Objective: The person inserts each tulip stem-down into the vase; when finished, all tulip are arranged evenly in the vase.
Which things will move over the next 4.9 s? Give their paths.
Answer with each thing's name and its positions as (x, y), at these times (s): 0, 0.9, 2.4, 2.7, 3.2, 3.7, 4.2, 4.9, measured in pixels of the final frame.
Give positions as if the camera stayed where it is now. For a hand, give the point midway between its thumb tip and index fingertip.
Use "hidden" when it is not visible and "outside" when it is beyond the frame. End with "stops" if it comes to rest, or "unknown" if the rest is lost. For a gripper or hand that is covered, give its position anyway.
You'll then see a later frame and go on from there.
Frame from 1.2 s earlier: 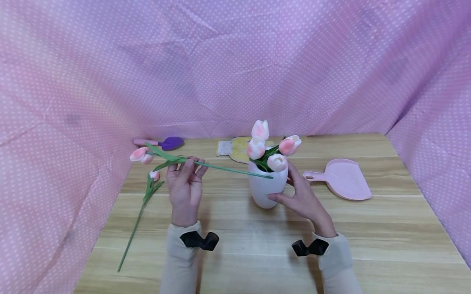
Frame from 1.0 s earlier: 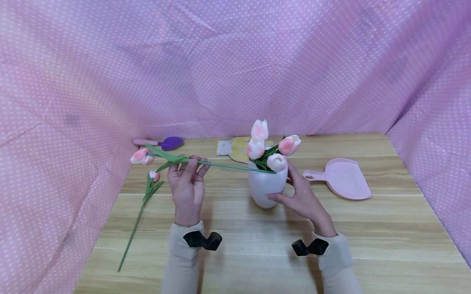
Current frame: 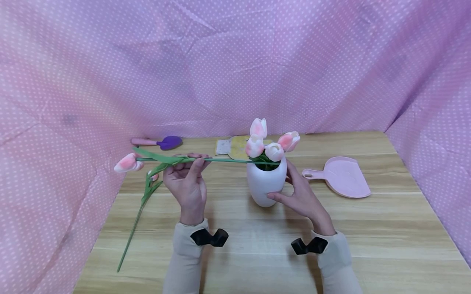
pink tulip with green stem: (175, 160) (172, 163) (211, 164) (219, 163) (226, 163) (226, 163) (233, 160) (244, 153)
left hand: (192, 156) (201, 157) (245, 166) (251, 166) (251, 165) (223, 170) (229, 168) (237, 163)

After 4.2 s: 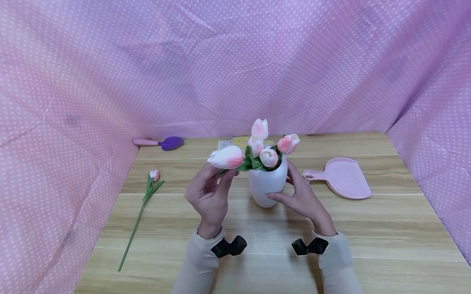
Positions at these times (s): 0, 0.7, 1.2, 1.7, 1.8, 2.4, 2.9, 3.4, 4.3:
pink tulip with green stem: (234, 160) (245, 153) (244, 148) (252, 151) stops
left hand: (230, 167) (238, 162) (239, 159) (245, 163) (243, 163) (207, 161) (180, 167) (155, 179) (138, 200)

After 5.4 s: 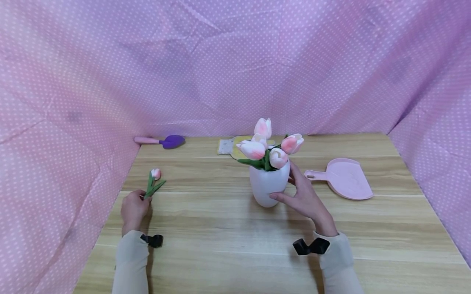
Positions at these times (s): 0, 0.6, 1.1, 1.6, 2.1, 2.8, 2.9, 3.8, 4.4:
pink tulip with green stem: (149, 194) (149, 196) (150, 195) (153, 199) (154, 199) (150, 194) (149, 194) (142, 184) (149, 179)
left hand: (142, 199) (143, 202) (146, 198) (152, 195) (150, 194) (144, 192) (142, 192) (140, 180) (149, 175)

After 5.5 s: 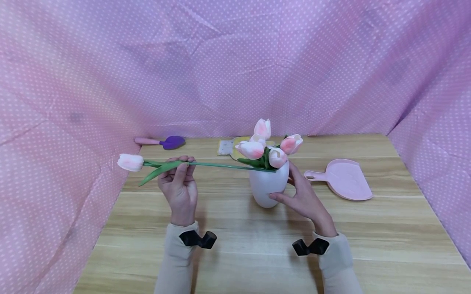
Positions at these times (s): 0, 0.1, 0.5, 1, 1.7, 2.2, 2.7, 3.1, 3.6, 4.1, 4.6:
pink tulip with green stem: (179, 163) (176, 163) (179, 163) (185, 165) (187, 173) (195, 175) (203, 172) (213, 172) (220, 170) (229, 174) (241, 183)
left hand: (178, 160) (175, 161) (180, 160) (192, 161) (208, 169) (219, 171) (228, 168) (241, 168) (245, 165) (249, 169) (259, 173)

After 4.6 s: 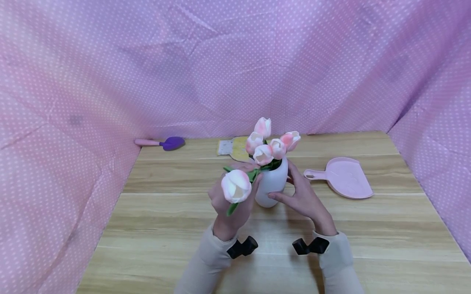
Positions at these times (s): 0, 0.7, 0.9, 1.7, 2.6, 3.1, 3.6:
pink tulip with green stem: (240, 182) (244, 181) (242, 181) (256, 179) (267, 165) stops
left hand: (256, 173) (258, 171) (249, 174) (255, 174) (269, 170) (264, 174) (217, 173)

